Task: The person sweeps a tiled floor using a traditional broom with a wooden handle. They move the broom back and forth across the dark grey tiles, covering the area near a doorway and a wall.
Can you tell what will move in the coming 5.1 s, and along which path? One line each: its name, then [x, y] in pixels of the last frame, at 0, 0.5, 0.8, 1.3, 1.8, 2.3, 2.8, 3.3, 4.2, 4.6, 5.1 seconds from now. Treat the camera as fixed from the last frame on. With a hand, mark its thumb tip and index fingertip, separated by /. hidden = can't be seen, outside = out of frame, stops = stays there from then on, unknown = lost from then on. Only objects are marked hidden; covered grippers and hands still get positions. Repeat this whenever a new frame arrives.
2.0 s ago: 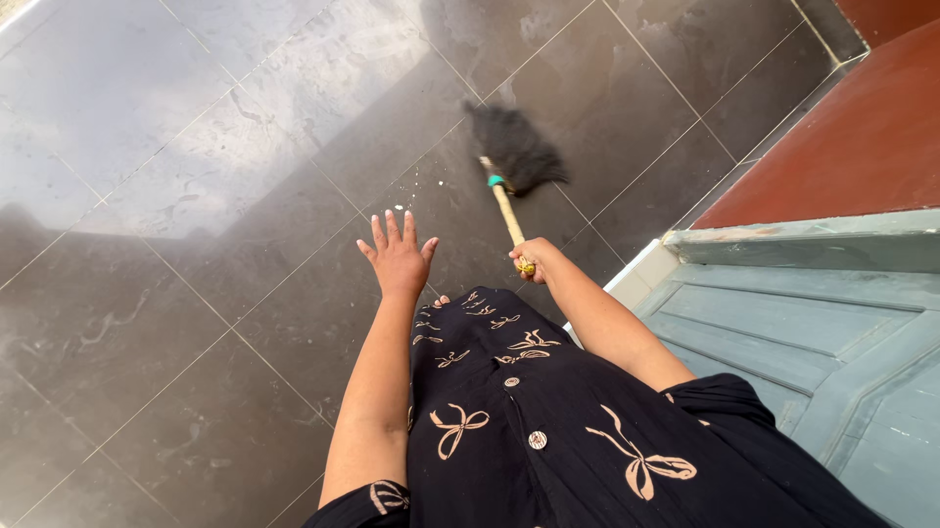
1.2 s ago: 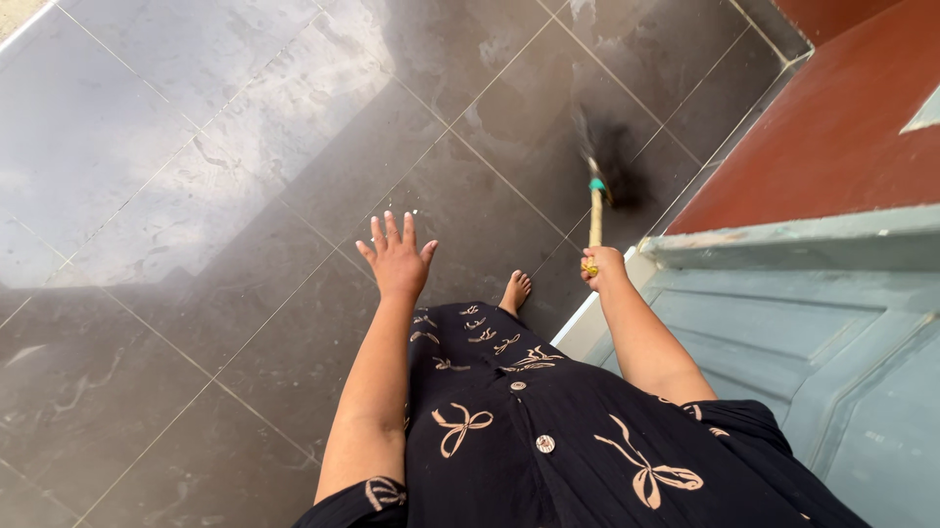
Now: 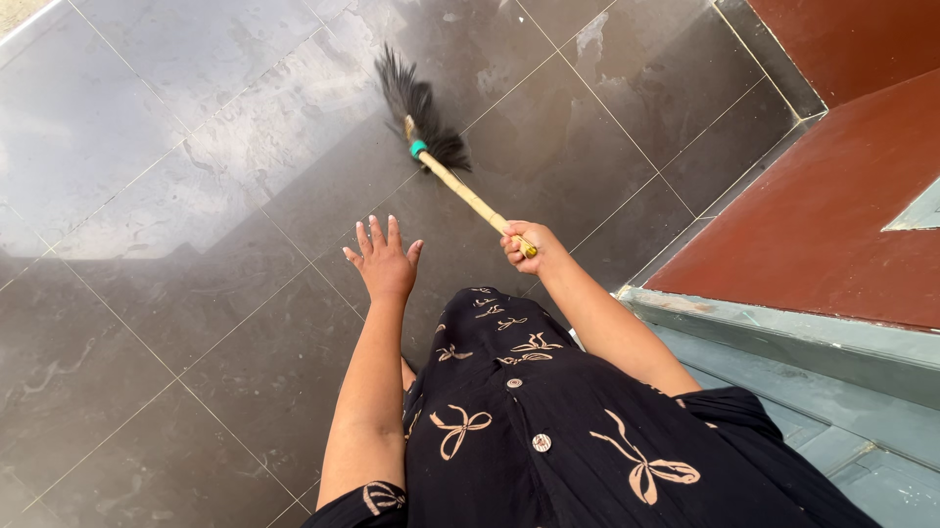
black-bristled broom with wooden handle: [419, 150] [594, 151] [633, 227] [573, 186] [440, 103] [485, 50] [645, 83] [579, 69] outside outside [419, 86]
left hand: [420, 243]/[391, 220] [435, 236]/[405, 213] [436, 232]/[407, 208] [439, 199]/[411, 175] [427, 158]/[396, 132] [411, 137]/[379, 114] [418, 112]/[382, 95] [436, 95]/[400, 82] [453, 101]/[415, 95] [452, 142]/[412, 139] [453, 181]/[414, 184]
right hand: [507, 231]/[503, 224] [568, 234]/[578, 230] [611, 241]/[614, 242] [541, 221]/[549, 221] [483, 172]/[488, 172] [498, 164]/[513, 151] [603, 111]/[609, 112] [548, 94]/[556, 91] [524, 64]/[528, 52] [542, 48]/[545, 49] [497, 110]/[495, 101]

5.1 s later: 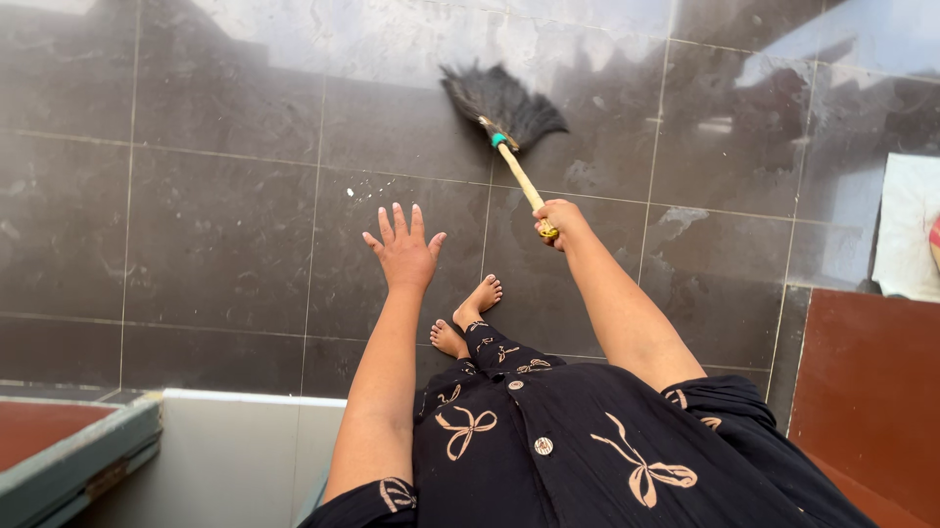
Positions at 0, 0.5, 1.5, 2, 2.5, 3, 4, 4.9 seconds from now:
black-bristled broom with wooden handle: [499, 139] [399, 156] [390, 234] [466, 161] [544, 50] [426, 100] [516, 48] outside
left hand: [443, 236]/[413, 208] [405, 260]/[372, 238] [403, 279]/[370, 260] [450, 229]/[413, 214] [472, 199]/[434, 186] [475, 171]/[438, 154] [483, 58]/[448, 36] outside
right hand: [536, 214]/[543, 206] [477, 259]/[475, 235] [485, 266]/[487, 257] [561, 198]/[570, 197] [606, 149]/[608, 146] [544, 175]/[549, 176] [623, 93]/[629, 92] outside

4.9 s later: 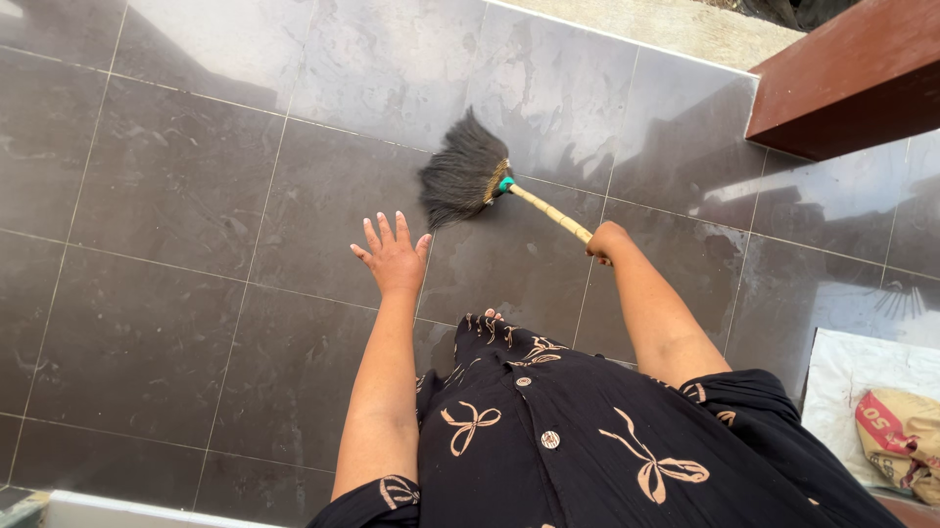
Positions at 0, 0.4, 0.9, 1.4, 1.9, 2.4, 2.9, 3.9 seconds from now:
black-bristled broom with wooden handle: [505, 185] [557, 145] [457, 142] [487, 218] [564, 158] [464, 134] [527, 133] [493, 169]
left hand: [428, 236]/[397, 214] [437, 228]/[406, 205] [444, 231]/[415, 206] [442, 231]/[412, 209] [455, 230]/[426, 206] [458, 222]/[432, 195] [434, 201]/[409, 175] [456, 194]/[433, 167]
right hand: [588, 253]/[596, 254] [603, 236]/[605, 232] [556, 246]/[561, 250] [581, 276]/[588, 279] [626, 246]/[629, 246] [556, 238]/[562, 232] [575, 216]/[583, 219] [580, 248]/[584, 245]

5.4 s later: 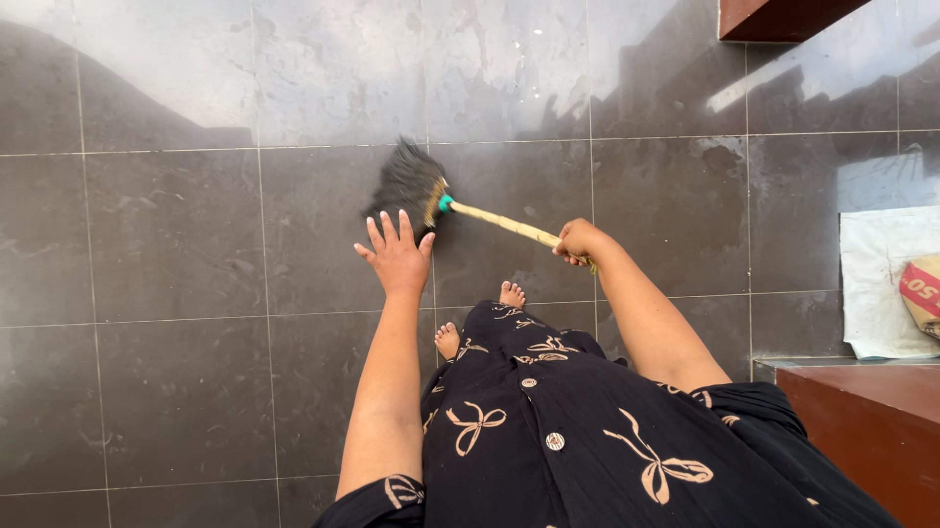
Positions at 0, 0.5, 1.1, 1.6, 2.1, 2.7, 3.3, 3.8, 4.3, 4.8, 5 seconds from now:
black-bristled broom with wooden handle: [445, 202] [490, 180] [495, 164] [408, 268] [448, 345] [458, 375] [482, 424] [492, 502] outside [582, 480] [586, 441]
left hand: [431, 236]/[401, 212] [401, 269]/[371, 248] [399, 285]/[372, 261] [395, 309]/[367, 286] [438, 373]/[402, 359] [453, 464]/[416, 460] outside outside outside outside outside
right hand: [556, 251]/[560, 246] [567, 245]/[575, 248] [560, 273]/[570, 268] [518, 326]/[523, 316] [562, 376]/[565, 376] [542, 393]/[543, 379] [543, 434]/[545, 434] [579, 515]/[565, 490] outside/[603, 517] [675, 439]/[666, 427] [669, 427]/[669, 422]

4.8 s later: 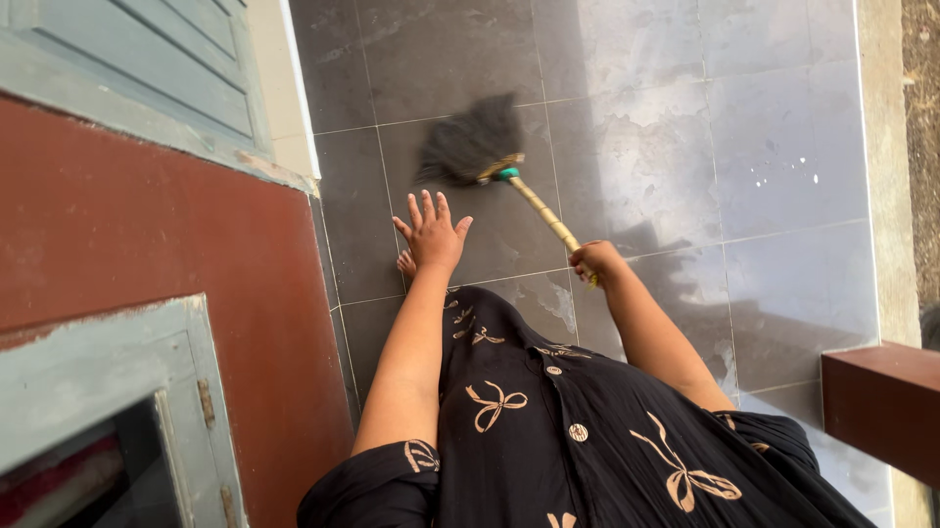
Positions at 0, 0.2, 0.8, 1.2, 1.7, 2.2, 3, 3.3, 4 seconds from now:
black-bristled broom with wooden handle: [507, 172] [563, 160] [446, 166] [378, 255] [421, 265] [510, 216] [428, 309] [497, 291] [435, 307]
left hand: [469, 219]/[438, 194] [462, 230]/[429, 207] [413, 291]/[379, 271] [373, 333]/[340, 318] [377, 338]/[344, 320] [382, 339]/[349, 321] [433, 371]/[395, 360] [460, 368]/[422, 356] [469, 378]/[430, 370]
right hand: [571, 258]/[575, 252] [583, 249]/[587, 249] [502, 268]/[507, 263] [449, 318]/[453, 317] [509, 338]/[510, 335] [527, 330]/[544, 316] [539, 362]/[537, 350] [600, 353]/[602, 348] [548, 368]/[545, 348]

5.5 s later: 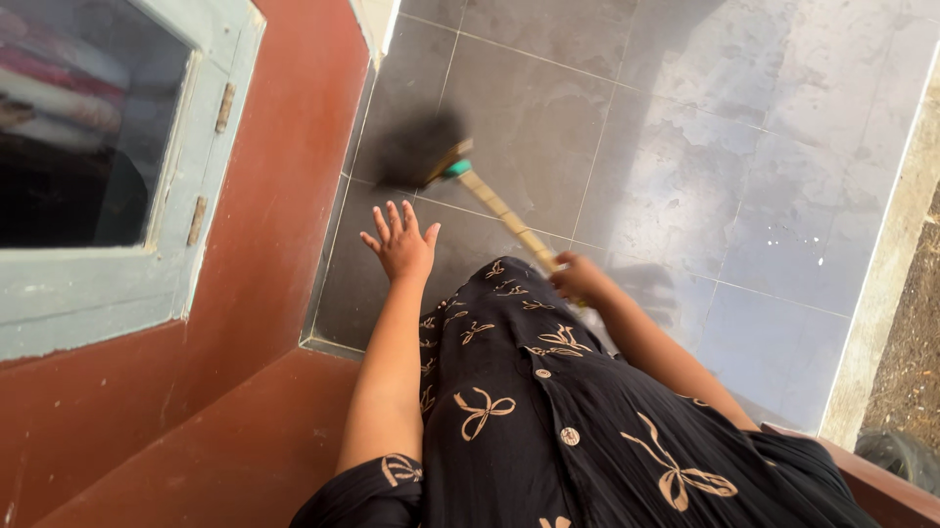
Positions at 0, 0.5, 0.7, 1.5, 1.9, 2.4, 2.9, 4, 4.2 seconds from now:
black-bristled broom with wooden handle: [458, 167] [443, 249] [501, 236] [507, 179] [431, 289] [469, 236] [561, 153] [535, 207] [582, 183]
left hand: [436, 226]/[404, 202] [431, 236]/[401, 212] [438, 232]/[409, 208] [458, 230]/[430, 203] [444, 238]/[416, 212] [451, 233]/[424, 206] [456, 235]/[427, 208] [493, 292]/[456, 277] [487, 296]/[450, 282]
right hand: [553, 282]/[554, 265] [540, 310]/[548, 309] [593, 316]/[598, 316] [592, 305]/[594, 297] [518, 320]/[520, 318] [561, 301]/[562, 292] [581, 256]/[586, 250] [578, 270]/[581, 272] [605, 263]/[611, 265]

